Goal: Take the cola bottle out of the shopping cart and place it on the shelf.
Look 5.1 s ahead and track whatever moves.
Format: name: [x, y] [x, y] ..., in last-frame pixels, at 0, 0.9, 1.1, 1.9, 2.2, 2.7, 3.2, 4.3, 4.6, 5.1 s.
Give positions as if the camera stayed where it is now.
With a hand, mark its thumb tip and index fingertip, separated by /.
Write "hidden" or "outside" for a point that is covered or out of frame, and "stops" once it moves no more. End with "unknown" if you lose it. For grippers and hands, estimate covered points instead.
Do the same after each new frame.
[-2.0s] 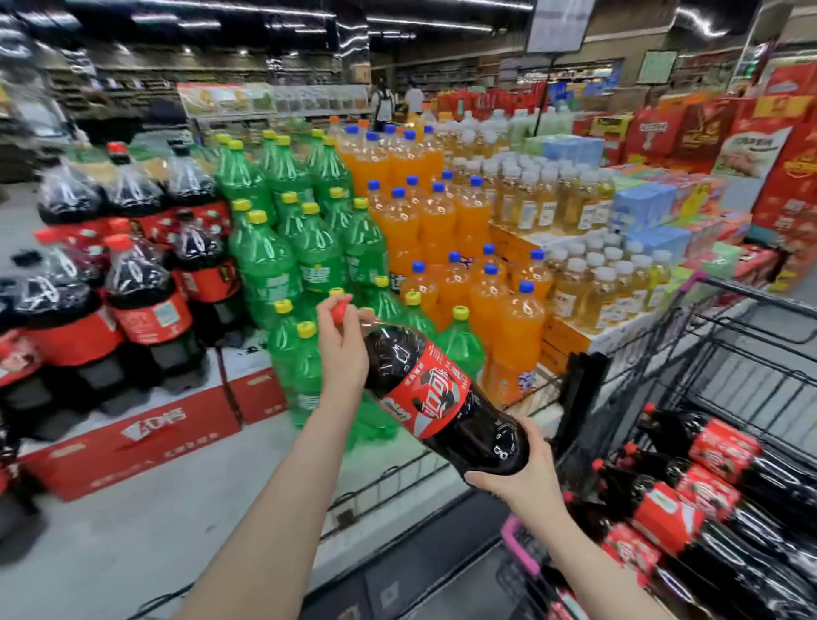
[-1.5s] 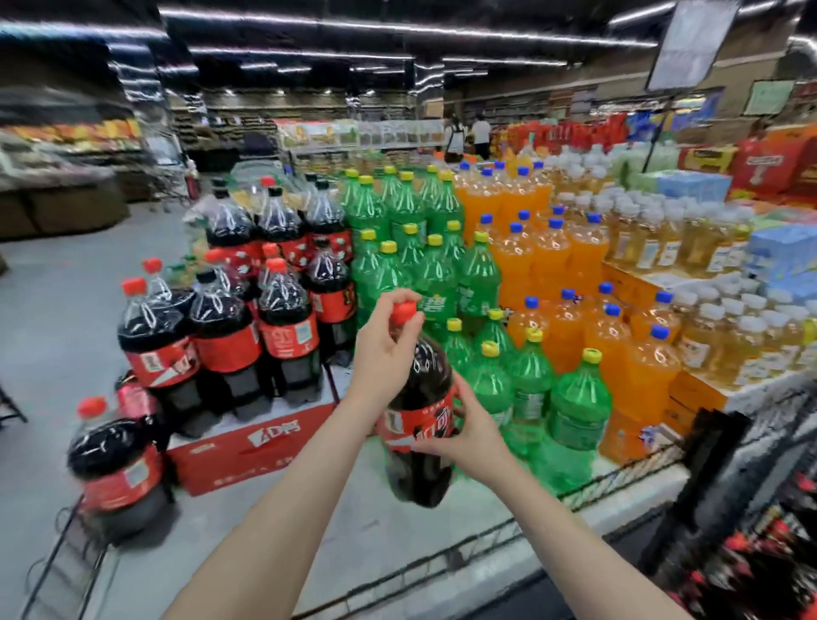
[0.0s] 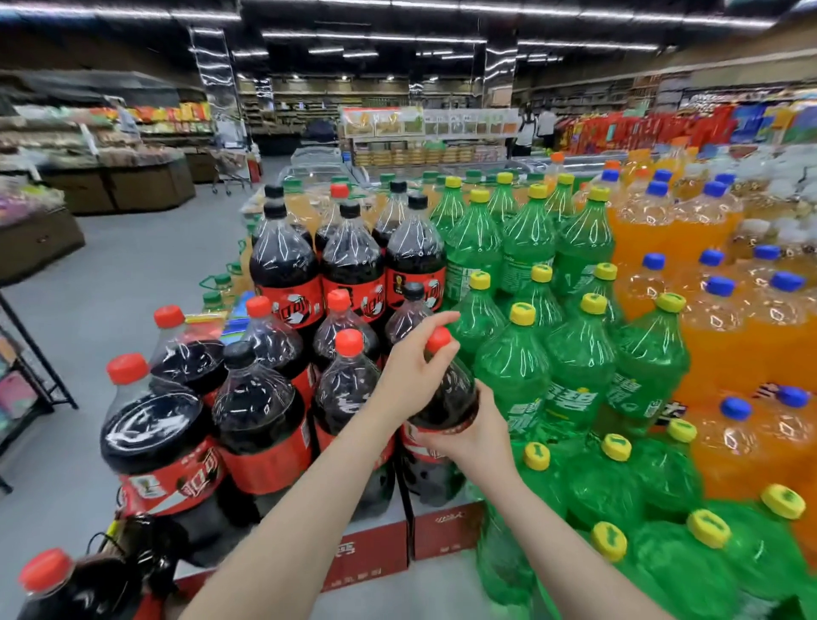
left hand: [452, 342]/[458, 315] [368, 360]/[348, 317] [367, 361]/[346, 317] [595, 521]/[596, 466] outside unknown
right hand: [409, 434]/[458, 378] [405, 430]/[450, 396] [405, 431]/[450, 392] [663, 614]/[682, 544] outside unknown

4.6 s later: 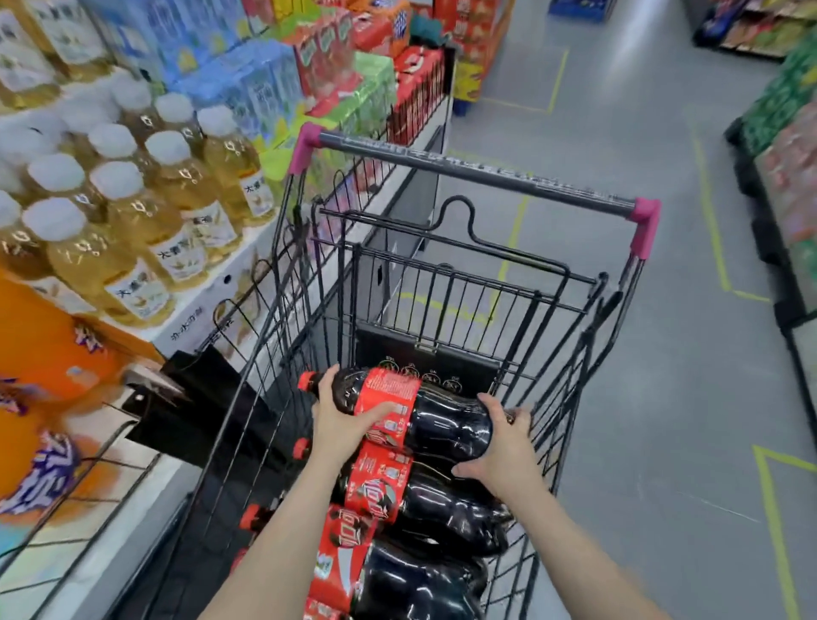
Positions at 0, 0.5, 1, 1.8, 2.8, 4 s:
large cola bottle with red cap: [406, 412] [387, 414] [283, 543] hidden hidden hidden
left hand: [401, 402]/[342, 362] [364, 403]/[310, 351] [175, 582]/[82, 443] unknown
right hand: [448, 470]/[476, 391] [437, 501]/[481, 410] outside/[435, 583] unknown

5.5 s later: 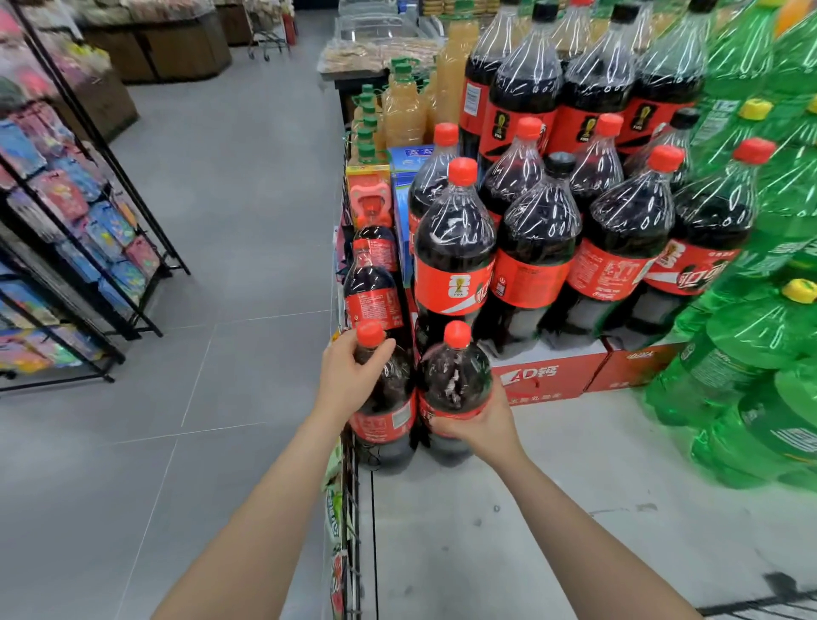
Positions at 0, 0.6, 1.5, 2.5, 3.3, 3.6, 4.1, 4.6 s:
left hand: [392, 339]/[386, 341] [416, 360]/[398, 320] outside outside outside outside outside outside
right hand: [434, 426]/[459, 380] [452, 430]/[473, 374] outside unknown

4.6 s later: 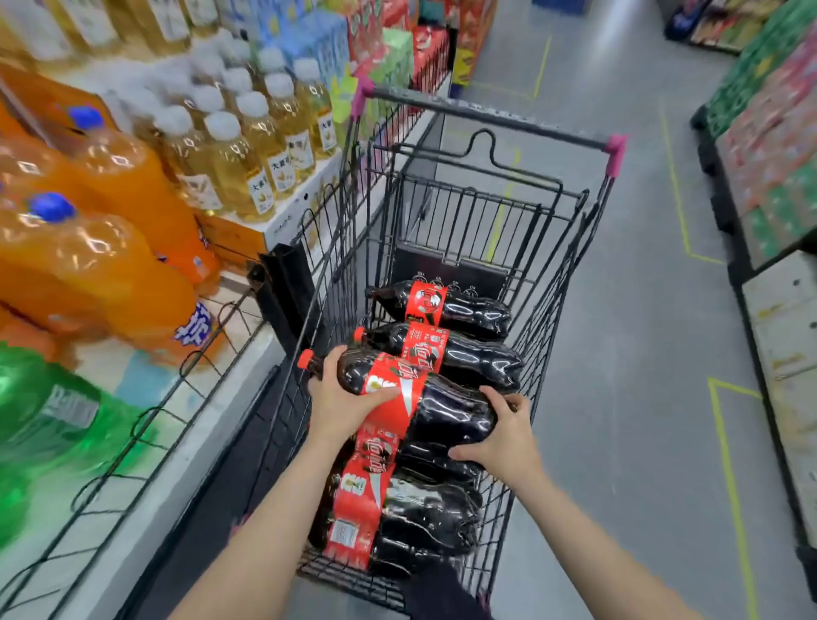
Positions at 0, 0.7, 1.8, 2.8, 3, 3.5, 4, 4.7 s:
large cola bottle with red cap: [406, 399] [303, 602] hidden hidden hidden hidden hidden hidden
left hand: [397, 387]/[348, 341] outside/[155, 600] unknown
right hand: [448, 453]/[479, 385] outside/[409, 538] unknown

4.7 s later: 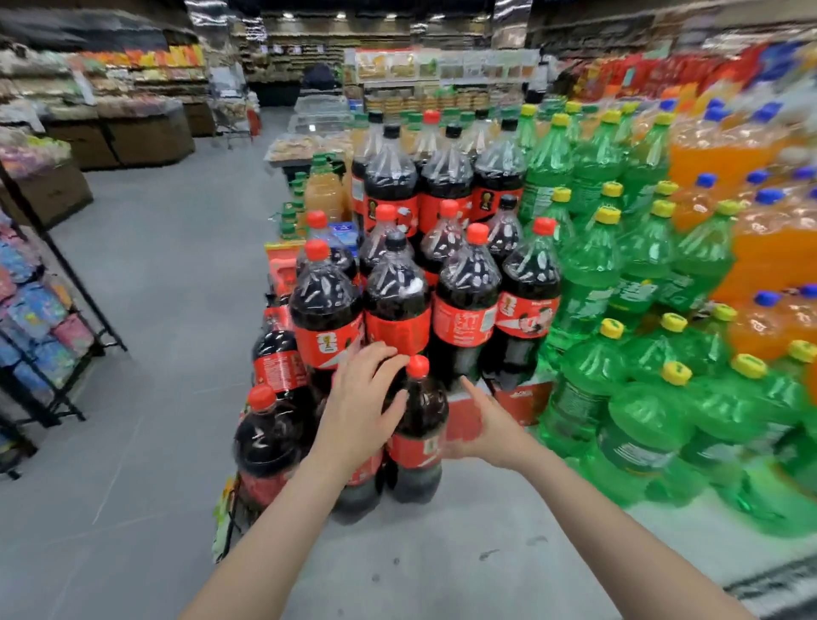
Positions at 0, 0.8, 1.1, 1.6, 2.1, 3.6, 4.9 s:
left hand: [399, 389]/[405, 358] outside outside outside outside outside outside/[709, 594]
right hand: [441, 450]/[462, 375] outside unknown

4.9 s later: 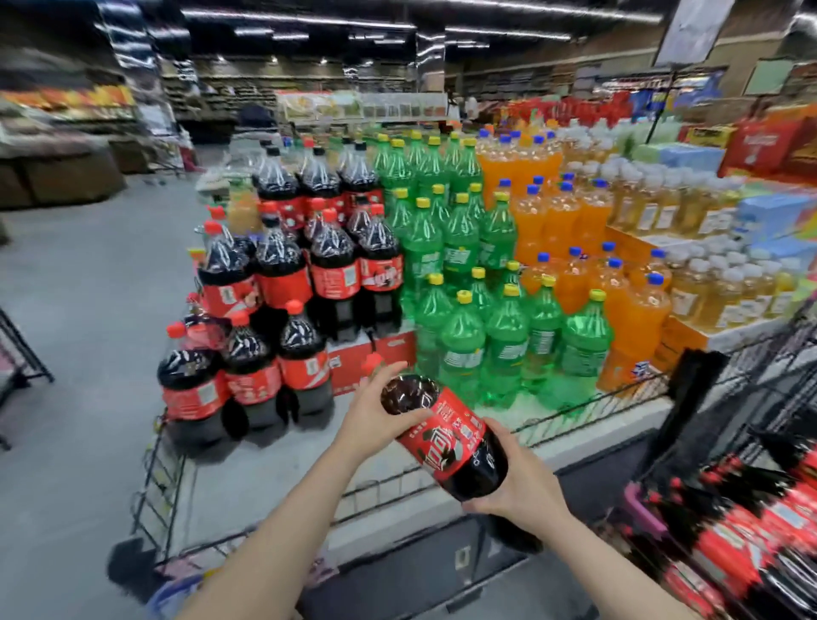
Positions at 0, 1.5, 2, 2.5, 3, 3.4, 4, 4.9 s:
large cola bottle with red cap: [444, 438] [351, 336] [349, 342] [347, 345] [347, 345] hidden hidden hidden
left hand: [435, 413]/[413, 366] [349, 305]/[350, 288] [308, 310]/[313, 307] [319, 297]/[324, 286] [449, 352]/[457, 344] [599, 470]/[606, 465] outside outside
right hand: [463, 506]/[477, 417] [344, 344]/[361, 315] [339, 350]/[358, 318] [351, 347]/[367, 314] [474, 392]/[488, 372] [698, 563]/[711, 535] outside outside

